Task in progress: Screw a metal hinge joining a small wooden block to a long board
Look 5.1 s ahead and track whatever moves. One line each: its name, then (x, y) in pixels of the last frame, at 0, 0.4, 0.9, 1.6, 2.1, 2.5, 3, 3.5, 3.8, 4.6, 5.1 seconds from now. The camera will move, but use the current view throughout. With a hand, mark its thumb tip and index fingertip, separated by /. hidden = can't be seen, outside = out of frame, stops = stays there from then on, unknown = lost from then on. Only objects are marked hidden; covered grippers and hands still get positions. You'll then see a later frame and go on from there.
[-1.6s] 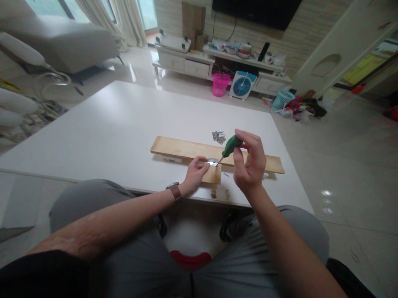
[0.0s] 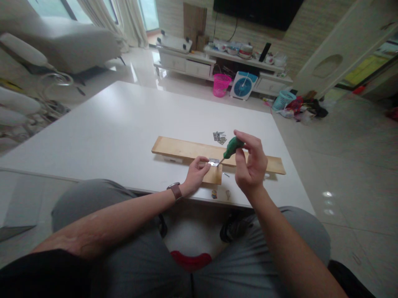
right hand: (238, 150)/(235, 134) (236, 150)/(235, 133) (237, 150)/(234, 135) (233, 150)/(234, 136) (235, 150)/(234, 134) (231, 149)/(235, 137) (231, 150)/(233, 137) (236, 151)/(234, 133) (230, 148)/(234, 138) (239, 151)/(233, 136) (236, 150)/(234, 137)

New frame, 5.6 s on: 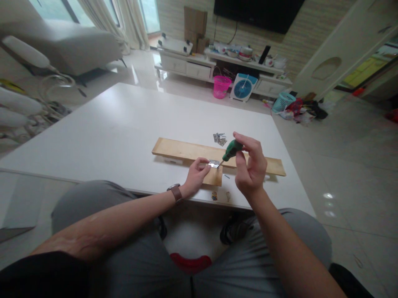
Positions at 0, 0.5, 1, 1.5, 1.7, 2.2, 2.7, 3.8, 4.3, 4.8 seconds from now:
right hand: (238, 153)/(234, 136) (234, 151)/(234, 138) (231, 151)/(234, 141) (233, 151)/(234, 142) (238, 153)/(233, 141) (234, 153)/(232, 140) (235, 154)/(232, 141) stops

